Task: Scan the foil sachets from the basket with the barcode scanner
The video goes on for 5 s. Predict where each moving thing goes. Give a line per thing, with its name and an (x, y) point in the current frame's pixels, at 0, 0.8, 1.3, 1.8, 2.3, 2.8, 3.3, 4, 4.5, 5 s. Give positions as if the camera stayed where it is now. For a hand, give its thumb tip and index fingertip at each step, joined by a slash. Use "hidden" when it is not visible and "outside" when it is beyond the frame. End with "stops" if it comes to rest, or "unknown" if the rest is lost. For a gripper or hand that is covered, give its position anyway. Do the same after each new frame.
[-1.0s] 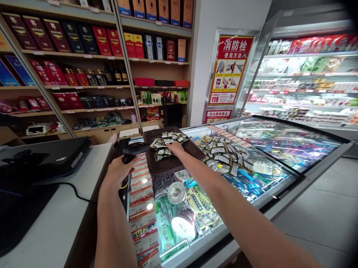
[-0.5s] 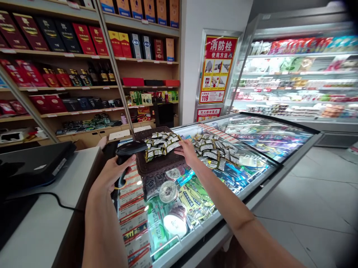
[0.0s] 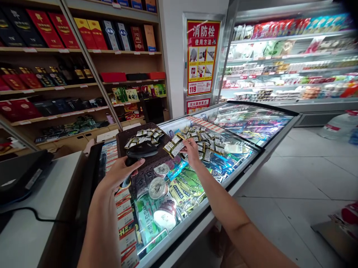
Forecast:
black handheld barcode scanner: (140, 152) (131, 150) (116, 154) (102, 157) (116, 151) (142, 151) (146, 152) (128, 151) (104, 158) (107, 156)
gold-edged foil sachet: hidden hidden (138, 154) (138, 158) (170, 148) (180, 144) (179, 146) (190, 144) hidden hidden
left hand: (149, 161)/(139, 165) (140, 159)/(129, 163) unknown
right hand: (182, 140)/(186, 144) (203, 137)/(204, 135) (165, 144)/(163, 141) (133, 159)/(137, 152) (170, 138)/(175, 137) (185, 136)/(189, 139) (184, 137)/(188, 139) (197, 135)/(199, 138) (148, 145)/(147, 146) (138, 158)/(137, 151)

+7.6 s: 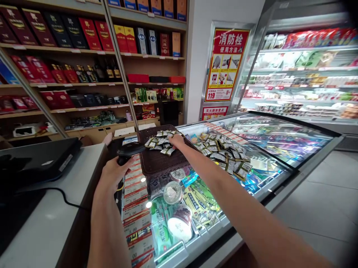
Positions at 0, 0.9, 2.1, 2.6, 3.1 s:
black handheld barcode scanner: hidden (166, 152) (146, 149) (119, 153) (123, 152)
gold-edged foil sachet: (171, 137) (193, 151) hidden hidden hidden
right hand: (167, 140)/(170, 140) (202, 145)/(203, 149) (232, 148)/(236, 143) (153, 145)/(155, 145) unknown

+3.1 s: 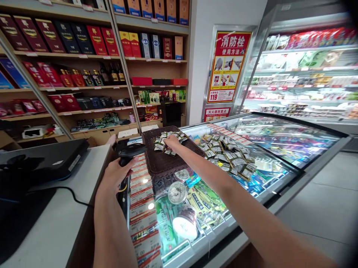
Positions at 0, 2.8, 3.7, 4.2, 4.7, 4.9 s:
black handheld barcode scanner: (131, 151) (148, 149) (185, 157) (176, 154) (146, 150) (145, 150)
gold-edged foil sachet: hidden (185, 138) (206, 155) (211, 168) (206, 182) (206, 182)
left hand: (143, 159)/(132, 164) (156, 159)/(145, 163) (192, 167)/(179, 172) (183, 165)/(169, 170) (156, 158)/(143, 162) (154, 159)/(143, 165)

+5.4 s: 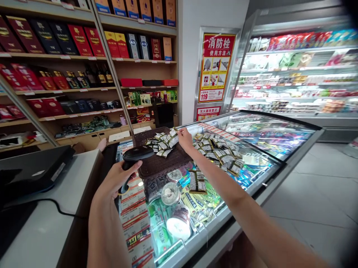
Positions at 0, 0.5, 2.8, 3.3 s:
black handheld barcode scanner: (137, 154) (165, 154) (146, 151) (171, 155)
gold-edged foil sachet: (173, 137) (194, 151) hidden hidden
left hand: (146, 163)/(135, 170) (173, 164)/(162, 168) (156, 161)/(144, 166) (179, 163)/(168, 168)
right hand: (179, 133)/(178, 133) (202, 142)/(201, 144) unknown

